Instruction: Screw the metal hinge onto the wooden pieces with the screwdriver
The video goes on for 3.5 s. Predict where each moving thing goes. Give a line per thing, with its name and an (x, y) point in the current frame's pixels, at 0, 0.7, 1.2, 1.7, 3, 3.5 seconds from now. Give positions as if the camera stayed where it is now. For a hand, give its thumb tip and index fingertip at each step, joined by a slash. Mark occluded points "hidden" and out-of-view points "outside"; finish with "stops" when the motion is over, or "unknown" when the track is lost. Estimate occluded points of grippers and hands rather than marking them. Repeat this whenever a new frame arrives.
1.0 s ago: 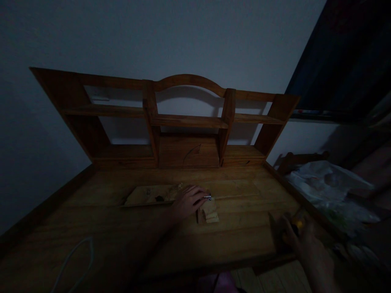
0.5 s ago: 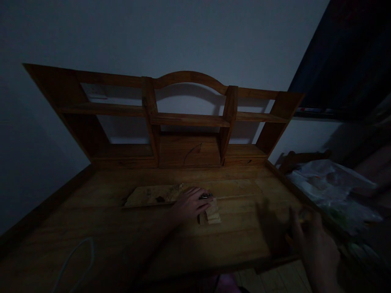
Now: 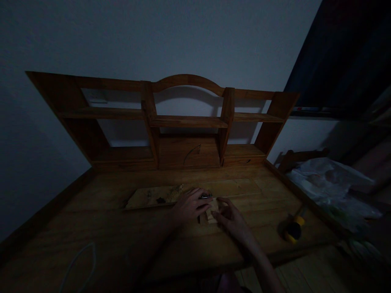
small wooden piece with metal hinge: (212, 212) (212, 204) (206, 186) (208, 188) (205, 186) (212, 210)
left hand: (210, 207)/(215, 201) (201, 194)/(212, 195) (188, 180)/(197, 188) (184, 179)/(192, 180) (189, 181)/(194, 179) (191, 183)/(193, 180)
right hand: (214, 212)/(218, 200) (216, 205)/(215, 200) (209, 181)/(216, 186) (213, 187)/(218, 187) (211, 185)/(216, 185) (222, 213)/(214, 206)

